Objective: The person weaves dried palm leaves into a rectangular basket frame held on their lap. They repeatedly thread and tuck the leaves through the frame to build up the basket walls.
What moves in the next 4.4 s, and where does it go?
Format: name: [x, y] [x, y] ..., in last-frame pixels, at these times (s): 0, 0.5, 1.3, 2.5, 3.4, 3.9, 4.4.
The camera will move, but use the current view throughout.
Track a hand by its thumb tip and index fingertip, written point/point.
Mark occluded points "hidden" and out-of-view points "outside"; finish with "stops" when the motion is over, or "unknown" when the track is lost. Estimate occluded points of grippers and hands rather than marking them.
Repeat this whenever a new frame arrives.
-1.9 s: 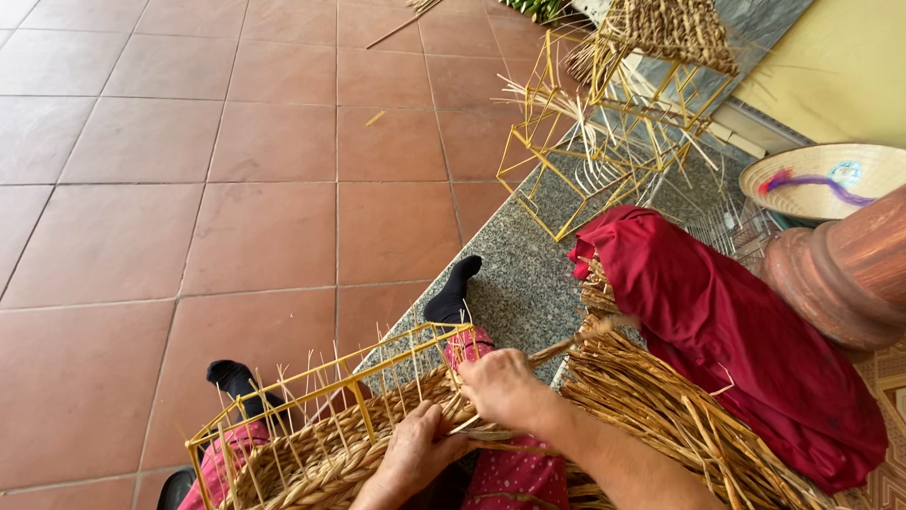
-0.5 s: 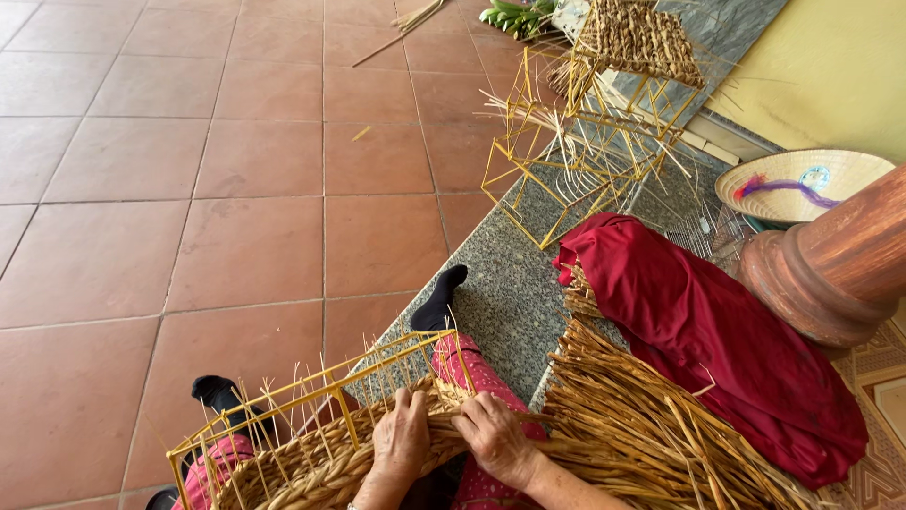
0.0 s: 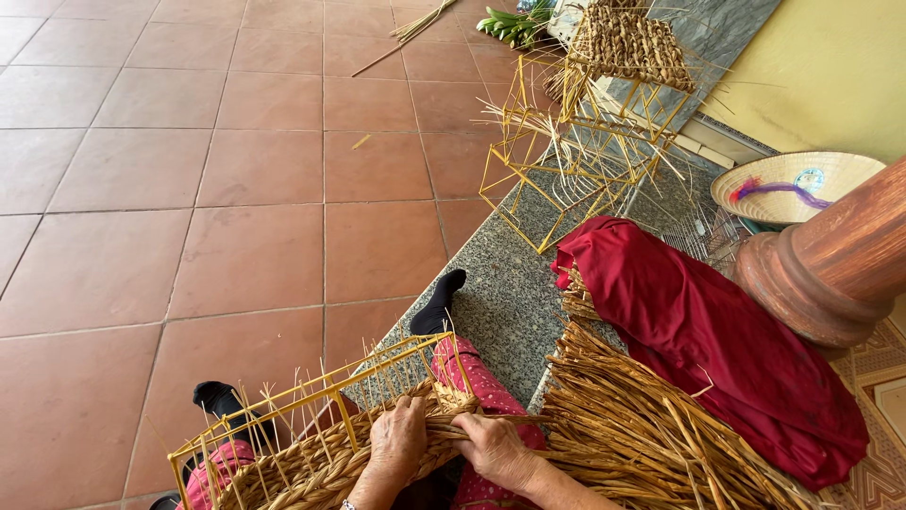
partly woven basket with yellow frame: [326, 436] [324, 439] [319, 438] [320, 441] [301, 449] [303, 449] [312, 450]
dried palm leaf strand: [503, 418] [501, 420] [516, 377] hidden hidden [472, 437] [465, 401]
left hand: [417, 418]/[415, 410] [429, 413]/[435, 404] [460, 431]/[436, 422] [437, 409]/[429, 414] [403, 428]/[413, 407] [427, 421]/[429, 421] [456, 450]/[429, 449]
right hand: [455, 439]/[456, 425] [464, 439]/[463, 430] [467, 407]/[471, 411] [453, 401]/[472, 400] [460, 454]/[473, 448] [475, 461]/[481, 461] [461, 400]/[464, 406]

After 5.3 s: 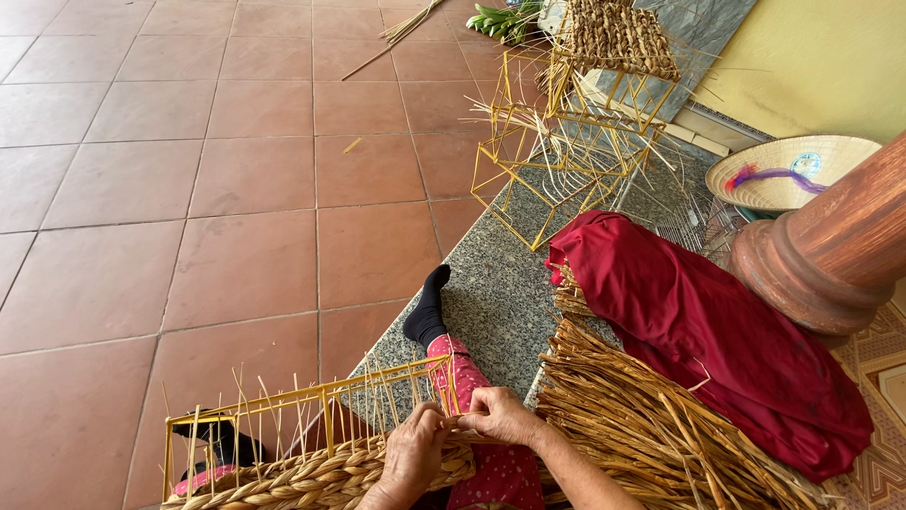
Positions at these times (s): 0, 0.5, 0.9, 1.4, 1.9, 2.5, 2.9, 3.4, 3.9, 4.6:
partly woven basket with yellow frame: [314, 445] [318, 449] [311, 447] [304, 461] [305, 450] [307, 451] [306, 450] [308, 452] [303, 448] [303, 446]
dried palm leaf strand: hidden hidden hidden [489, 397] [476, 318] [436, 380] [433, 374] [494, 416] [511, 396] [514, 398]
left hand: [446, 425]/[439, 427] [445, 412]/[438, 411] [432, 420]/[445, 391] [451, 447]/[444, 428] [441, 403]/[434, 400] [452, 429]/[449, 432] [445, 420]/[450, 431] [447, 420]/[453, 422] [440, 418]/[448, 422] [440, 418]/[445, 412]
right hand: [461, 423]/[480, 420] [474, 433]/[488, 433] [470, 454]/[477, 425] [494, 389]/[496, 383] [466, 427]/[460, 424] [459, 405]/[452, 395] [508, 389]/[492, 398] [533, 394]/[525, 395] [558, 416]/[564, 387] [564, 414]/[560, 413]

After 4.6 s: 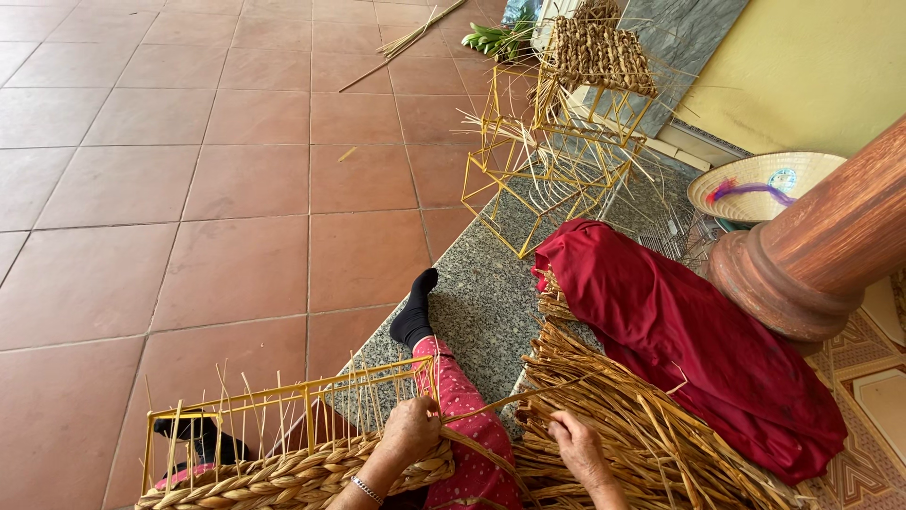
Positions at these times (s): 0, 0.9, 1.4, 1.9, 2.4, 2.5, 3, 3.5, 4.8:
partly woven basket with yellow frame: [293, 442] [291, 446] [289, 444] [293, 445] [293, 443] [293, 445] [294, 444] [296, 447] [380, 418]
dried palm leaf strand: [583, 436] [527, 431] [529, 428] [532, 427] [536, 421] [536, 423] [513, 391] [480, 408] hidden
left hand: [430, 418]/[434, 414] [430, 419]/[431, 404] [428, 418]/[432, 402] [431, 416]/[432, 413] [433, 424]/[430, 424] [431, 425]/[428, 419] [428, 426]/[434, 431] [450, 416]/[432, 431] [291, 440]/[289, 455]
right hand: [551, 420]/[547, 419] [456, 423]/[450, 420] [452, 409]/[445, 407] [446, 413]/[441, 411] [446, 426]/[442, 423] [446, 425]/[441, 423] [460, 433]/[464, 432] [459, 403]/[461, 400] [407, 483]/[404, 485]

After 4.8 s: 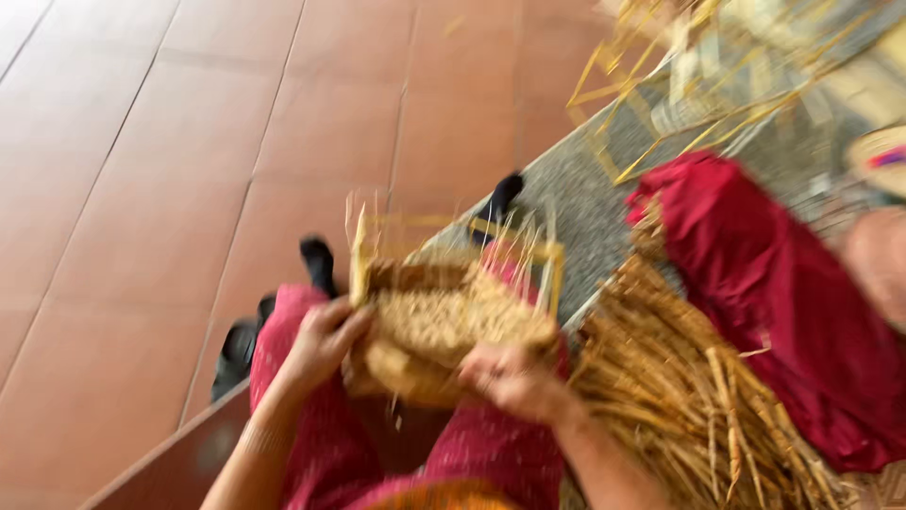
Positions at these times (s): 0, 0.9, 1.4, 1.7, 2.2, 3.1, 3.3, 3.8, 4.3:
partly woven basket with yellow frame: [453, 315] [443, 324] [436, 328] [438, 328] [438, 320] [451, 308] [442, 311] [439, 302] [447, 302]
left hand: [368, 312]/[363, 324] [377, 361]/[385, 330] [374, 364]/[385, 335] [374, 367]/[371, 358] [368, 339]/[367, 303] [403, 326]/[403, 330] [394, 351]/[413, 337] [405, 351]/[410, 325] [404, 348]/[397, 345]
right hand: [468, 379]/[465, 380] [437, 345]/[445, 349] [462, 344]/[473, 351] [407, 364]/[428, 358] [422, 395]/[443, 370] [416, 378]/[422, 369] [439, 384]/[428, 367] [445, 346]/[446, 338] [440, 368]/[453, 360]

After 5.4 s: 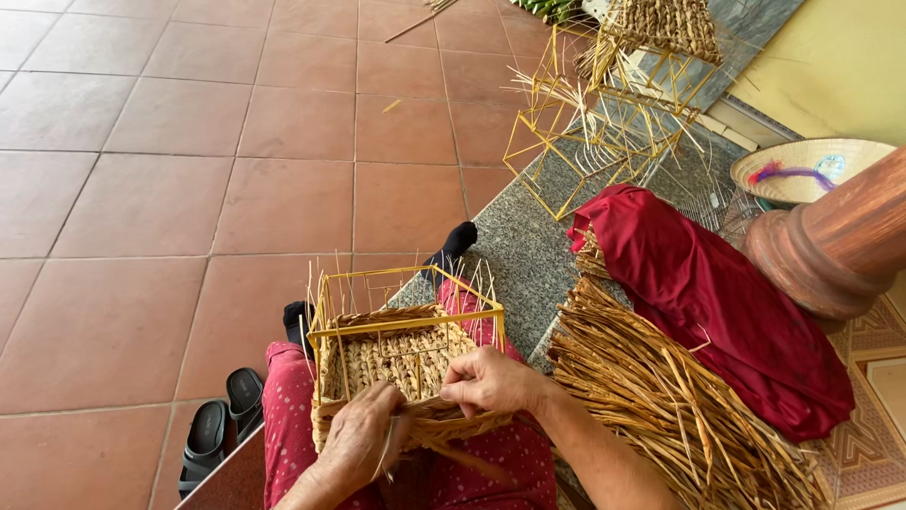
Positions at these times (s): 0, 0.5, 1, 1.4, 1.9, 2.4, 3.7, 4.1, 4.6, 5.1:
dried palm leaf strand: hidden hidden hidden hidden hidden hidden [619, 402] [549, 399] [518, 407] [512, 414]
left hand: [412, 419]/[400, 402] [391, 409]/[399, 380] [399, 405]/[399, 390] [395, 410]/[402, 378] [395, 410]/[389, 403] [398, 402]/[388, 399] [388, 403]/[383, 400] [385, 403]/[385, 398] [386, 421]/[387, 409] [386, 427]/[387, 419]
right hand: [447, 396]/[450, 400] [412, 406]/[422, 393] [411, 395]/[428, 394] [420, 395]/[436, 393] [411, 410]/[440, 399] [433, 414]/[459, 420] [568, 376]/[566, 366] [474, 378]/[467, 372] [415, 415]/[426, 411] [400, 414]/[417, 409]

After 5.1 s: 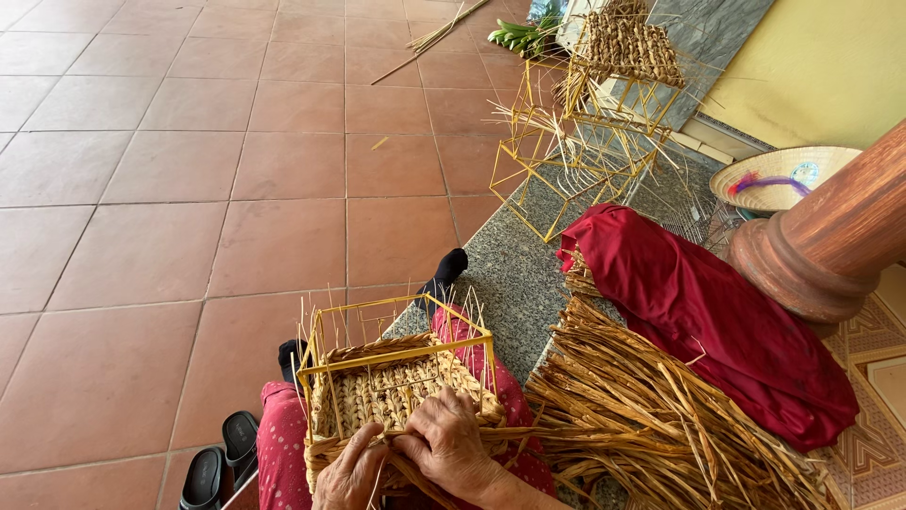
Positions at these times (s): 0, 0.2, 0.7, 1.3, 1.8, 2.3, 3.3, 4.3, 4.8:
dried palm leaf strand: [510, 432] [513, 432] [512, 432] [496, 419] [480, 411] [410, 347] hidden hidden hidden
left hand: [383, 457]/[384, 449] [382, 458]/[385, 448] [383, 433]/[381, 412] [382, 416]/[366, 394] [401, 460]/[402, 434] [388, 415]/[380, 412] [366, 439]/[363, 427] [297, 405]/[302, 405] [287, 412]/[294, 412]
right hand: [396, 443]/[413, 436] [395, 436]/[413, 429] [406, 444]/[407, 427] [414, 447]/[416, 433] [462, 419]/[451, 407] [415, 408]/[412, 401] [424, 403]/[413, 392] [454, 452]/[453, 461] [525, 452]/[518, 467]

